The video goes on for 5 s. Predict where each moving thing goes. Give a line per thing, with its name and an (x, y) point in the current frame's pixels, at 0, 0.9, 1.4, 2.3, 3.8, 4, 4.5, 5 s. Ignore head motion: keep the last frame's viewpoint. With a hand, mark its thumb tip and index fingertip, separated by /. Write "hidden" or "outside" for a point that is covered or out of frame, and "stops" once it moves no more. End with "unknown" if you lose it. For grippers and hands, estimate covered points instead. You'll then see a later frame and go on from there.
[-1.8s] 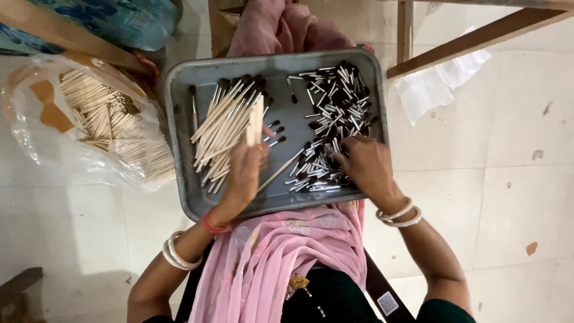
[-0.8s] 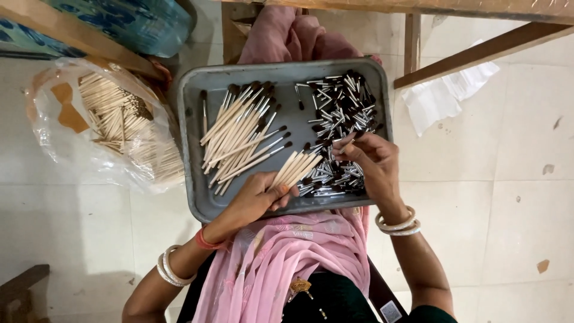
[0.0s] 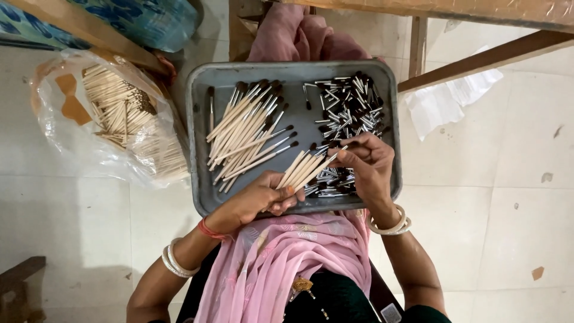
small bunch of wooden brush handles: (302, 172) (288, 170) (236, 146) (278, 162) (301, 165) (296, 171) (306, 179) (302, 172)
brush head with metal ferrule: (343, 149) (314, 154) (309, 156) (309, 156) hidden hidden hidden hidden
brush head with metal ferrule: (307, 99) (307, 99) (308, 111) (310, 139) hidden hidden hidden hidden
brush head with metal ferrule: hidden hidden hidden hidden hidden (352, 161) (344, 160) (331, 158)
left hand: (296, 185)/(298, 198) (272, 188)/(280, 184) (226, 164)/(225, 150) (272, 175)/(280, 189) (291, 178)/(296, 185) (290, 184)/(297, 192) (296, 192)/(303, 204) (290, 187)/(290, 190)
right hand: (343, 150)/(344, 144) (318, 150)/(325, 147) (324, 107)/(307, 101) (320, 131)/(320, 125) (363, 167)/(367, 156) (355, 165)/(355, 157) (356, 152)/(358, 144) (337, 152)/(339, 148)

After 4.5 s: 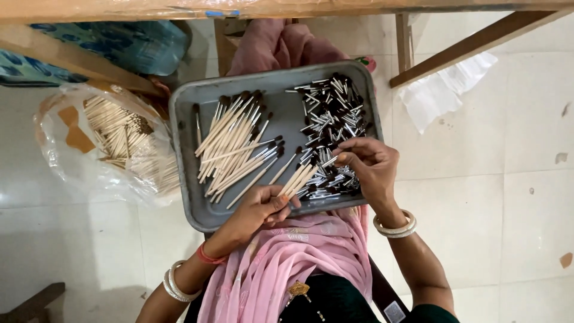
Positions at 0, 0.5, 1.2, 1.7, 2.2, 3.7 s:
small bunch of wooden brush handles: (296, 182) (293, 177) (271, 170) (297, 183) (288, 181) (319, 175)
brush head with metal ferrule: (332, 161) (318, 160) hidden hidden hidden hidden
brush head with metal ferrule: hidden hidden hidden (330, 167) (306, 168) hidden
left hand: (288, 195)/(296, 207) (282, 192)/(283, 195) (265, 181)/(276, 183) (291, 194)/(300, 210) (281, 192)/(280, 197) (308, 184)/(317, 198)
right hand: (342, 152)/(343, 144) (324, 154)/(326, 149) (339, 160)/(343, 152) (339, 158)/(338, 151) (311, 164)/(314, 163) (352, 153)/(356, 151)

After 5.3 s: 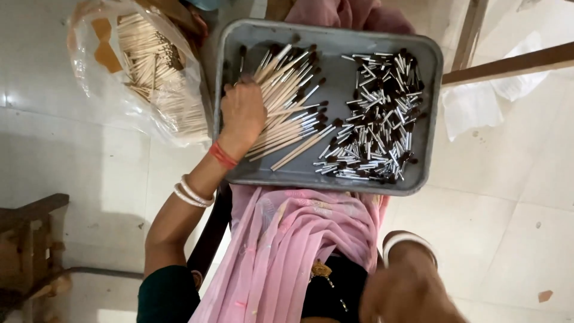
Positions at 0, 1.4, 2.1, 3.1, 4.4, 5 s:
bundle of assembled paintbrushes: (280, 99) (273, 106) (304, 99) (302, 134) (318, 119) (395, 100)
left hand: (253, 102)/(246, 87) (282, 114)/(269, 105) (313, 126)/(311, 71) (319, 134)/(322, 106) (315, 140)/(321, 93) (315, 150)/(330, 122)
right hand: outside/(293, 320) (329, 123)/(334, 114) (276, 127)/(280, 93) (291, 149)/(283, 96) (290, 150)/(296, 97) (385, 81)/(386, 76)

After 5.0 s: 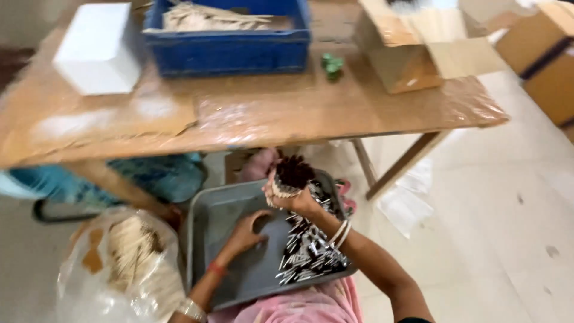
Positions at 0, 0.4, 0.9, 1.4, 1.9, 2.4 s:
bundle of assembled paintbrushes: (289, 181) (466, 18) (444, 26) (430, 38) (424, 40) (424, 39)
left hand: (266, 238)/(269, 214) (263, 241)/(269, 224) (259, 247)/(264, 237) (257, 241)/(263, 233) (254, 238)/(260, 230) (253, 236)/(258, 229)
right hand: (284, 176)/(282, 173) (430, 35)/(459, 5) (425, 36)/(447, 33) (418, 34)/(450, 29) (429, 23)/(446, 39) (435, 22)/(441, 37)

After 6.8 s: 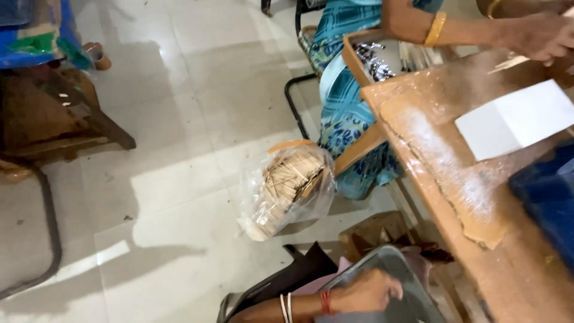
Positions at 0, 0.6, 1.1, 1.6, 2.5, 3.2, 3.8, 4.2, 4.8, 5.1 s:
large bundle of wooden brush handles: hidden (442, 302) (383, 271) (426, 294) (413, 285) (373, 270) (372, 270) (373, 274) (376, 285) (375, 286)
few wooden brush handles: hidden hidden hidden hidden hidden hidden (387, 313) outside outside (441, 318)
left hand: (387, 305)/(397, 303) (366, 240)/(386, 223) (368, 256)/(397, 242) (353, 263)/(360, 253) (389, 296)/(400, 263) (387, 274)/(387, 273) (387, 273)/(386, 267) (388, 277)/(388, 274) (391, 292)/(391, 288) (391, 294)/(391, 290)

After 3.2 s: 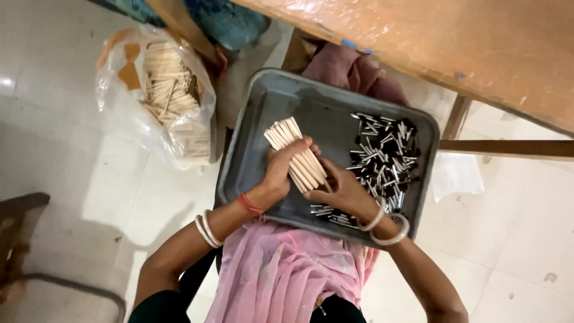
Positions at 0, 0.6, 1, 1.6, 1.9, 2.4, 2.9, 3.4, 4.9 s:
large bundle of wooden brush handles: (295, 155) (294, 156) (296, 160) (305, 167) (304, 169) (312, 173) (303, 167) stops
few wooden brush handles: hidden (330, 183) (376, 174) (340, 193) (370, 150) (351, 154) (387, 140) (350, 182) (353, 186)
left hand: (308, 146)/(311, 143) (307, 147)/(306, 138) (308, 151)/(312, 143) (320, 162)/(322, 154) (321, 165)/(323, 157) (327, 170)/(330, 162) (316, 160)/(324, 149) (318, 158)/(319, 149) (321, 163)/(322, 151)
right hand: (305, 200)/(306, 170) (334, 209)/(332, 180) (380, 175)/(378, 171) (335, 185)/(321, 177) (372, 155)/(357, 162) (332, 157)/(331, 156) (380, 144)/(369, 148) (338, 183)/(324, 173) (335, 182)/(331, 175)

